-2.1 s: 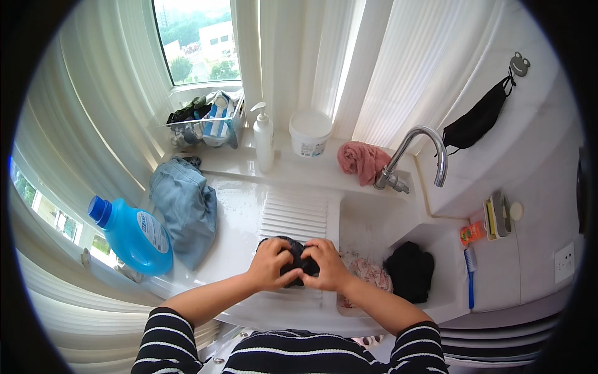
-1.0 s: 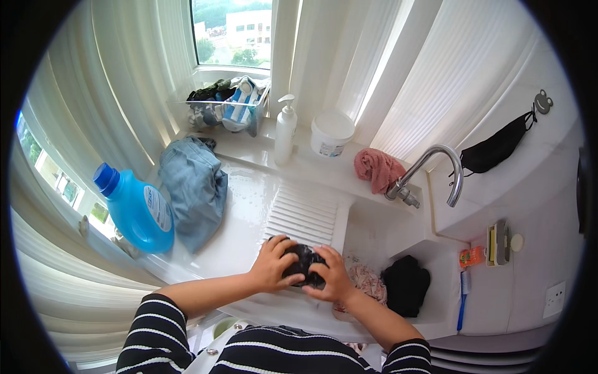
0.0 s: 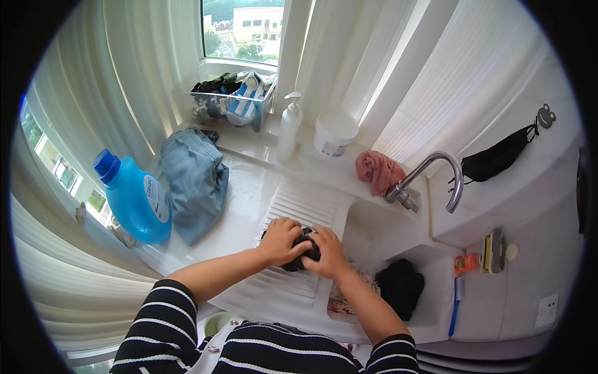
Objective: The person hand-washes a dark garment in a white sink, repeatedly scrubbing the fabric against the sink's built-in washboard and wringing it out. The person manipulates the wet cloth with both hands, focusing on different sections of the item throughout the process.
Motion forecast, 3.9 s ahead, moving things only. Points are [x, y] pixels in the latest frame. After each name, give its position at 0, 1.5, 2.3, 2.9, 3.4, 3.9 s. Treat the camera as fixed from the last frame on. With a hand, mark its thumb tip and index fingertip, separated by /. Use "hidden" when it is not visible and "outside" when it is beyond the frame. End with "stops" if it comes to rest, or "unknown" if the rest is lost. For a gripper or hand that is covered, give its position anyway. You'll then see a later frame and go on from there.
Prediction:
wet black garment: [298, 249] [305, 237] [357, 246] [354, 253] [356, 247] [368, 246]
left hand: [307, 246]/[300, 235] [312, 230]/[297, 225] [340, 264]/[346, 249] [337, 263]/[345, 248] [339, 261]/[346, 247] [349, 258]/[359, 234]
right hand: [304, 259]/[308, 235] [306, 242]/[318, 228] [356, 257]/[368, 248] [339, 270]/[340, 258] [343, 267]/[355, 245] [377, 247]/[374, 240]

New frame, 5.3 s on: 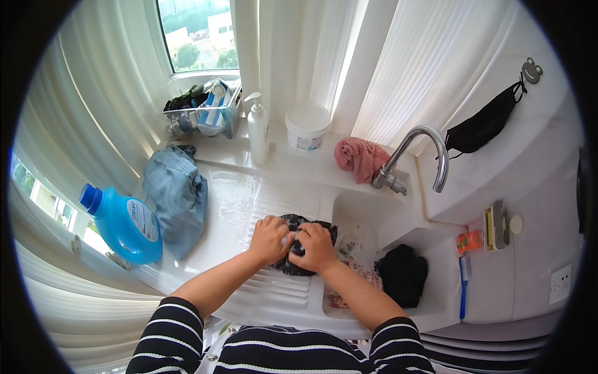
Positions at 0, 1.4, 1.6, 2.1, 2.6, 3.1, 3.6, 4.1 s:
left hand: [292, 238]/[288, 230] [291, 260]/[277, 257] [297, 222]/[289, 221] [297, 222]/[289, 214] [296, 222]/[286, 221] [294, 223]/[286, 222] stops
right hand: [290, 255]/[294, 233] [298, 266]/[310, 261] [304, 224]/[316, 213] [298, 231]/[308, 220] [298, 228]/[308, 215] [297, 237]/[302, 222] [293, 236]/[300, 224] [293, 234]/[301, 220]

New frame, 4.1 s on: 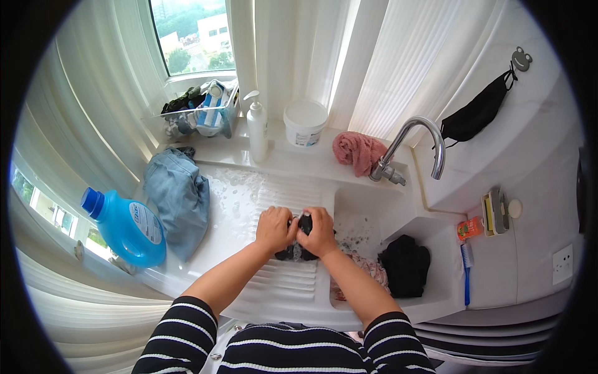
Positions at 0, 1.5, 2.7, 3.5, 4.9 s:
wet black garment: [298, 237] [289, 252] [291, 232] [295, 223] [294, 252]
left hand: [297, 221]/[289, 221] [295, 245]/[287, 242] [288, 208]/[276, 200] [291, 210]/[275, 200] [295, 247]/[285, 247]
right hand: [296, 229]/[304, 214] [295, 259]/[299, 248] [292, 226]/[302, 207] [296, 224]/[311, 206] [293, 259]/[298, 250]

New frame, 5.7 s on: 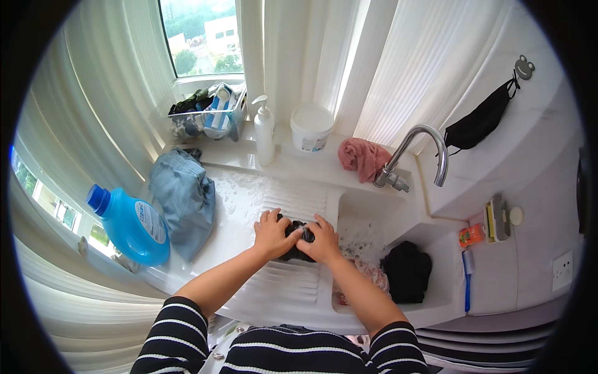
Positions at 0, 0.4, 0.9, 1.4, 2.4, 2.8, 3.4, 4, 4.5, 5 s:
wet black garment: [296, 239] [301, 228] [299, 230] [297, 241] [298, 246] [314, 250] [358, 238] [354, 241] [350, 245] [367, 228]
left hand: [297, 235]/[288, 225] [301, 217]/[292, 208] [297, 219]/[289, 210] [298, 215]/[291, 217] [301, 233]/[292, 238] [301, 221]/[299, 233] [338, 246]/[336, 230] [336, 251]/[337, 229] [335, 250]/[332, 226] [352, 235]/[352, 208]
right hand: [298, 245]/[305, 230] [303, 227]/[311, 209] [302, 230]/[308, 217] [301, 225]/[308, 215] [296, 246]/[305, 239] [327, 248]/[337, 242] [357, 251]/[369, 235] [342, 264]/[345, 238] [358, 251]/[365, 236] [376, 225]/[366, 203]

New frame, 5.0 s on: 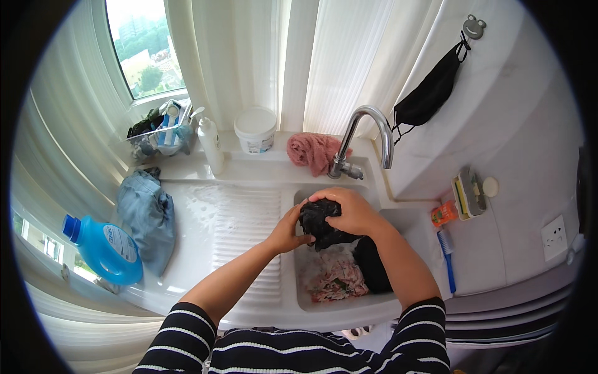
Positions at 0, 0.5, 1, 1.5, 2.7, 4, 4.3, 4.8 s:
wet black garment: [322, 223] [258, 219] [256, 250] [253, 256] [258, 236] [259, 263] [260, 236] [258, 244]
left hand: [311, 231]/[308, 203] [234, 216]/[237, 204] [257, 261]/[245, 261] [262, 275]/[248, 265] [256, 220]/[245, 221] [254, 261]/[247, 259] [256, 219]/[243, 209] [260, 218]/[246, 214]
right hand: [329, 218]/[313, 197] [268, 219]/[268, 188] [260, 277]/[263, 260] [262, 282]/[264, 265] [259, 229]/[265, 215] [263, 277]/[257, 251] [263, 232]/[271, 217] [260, 226]/[272, 211]

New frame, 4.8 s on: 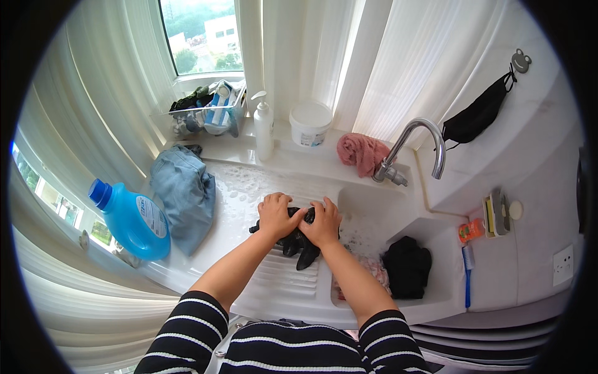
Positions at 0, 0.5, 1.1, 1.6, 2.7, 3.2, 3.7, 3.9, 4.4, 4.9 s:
wet black garment: [296, 235] [299, 237] [296, 227] [297, 223] [293, 228] [295, 227] [297, 230] [298, 239] [298, 234] [295, 222]
left hand: [303, 209]/[288, 204] [297, 218]/[286, 212] [293, 213]/[281, 204] [295, 212]/[285, 209] [294, 214]/[282, 205] [294, 209]/[284, 200] [293, 216]/[286, 212] [295, 239]/[288, 227] [295, 223]/[288, 216] [293, 205]/[285, 205]
right hand: [300, 217]/[314, 205] [299, 230]/[310, 210] [301, 226]/[316, 205] [296, 237]/[303, 216] [294, 230]/[305, 212] [294, 220]/[305, 196] [294, 232]/[302, 220] [298, 251]/[304, 242] [298, 230]/[309, 212] [296, 229]/[300, 209]

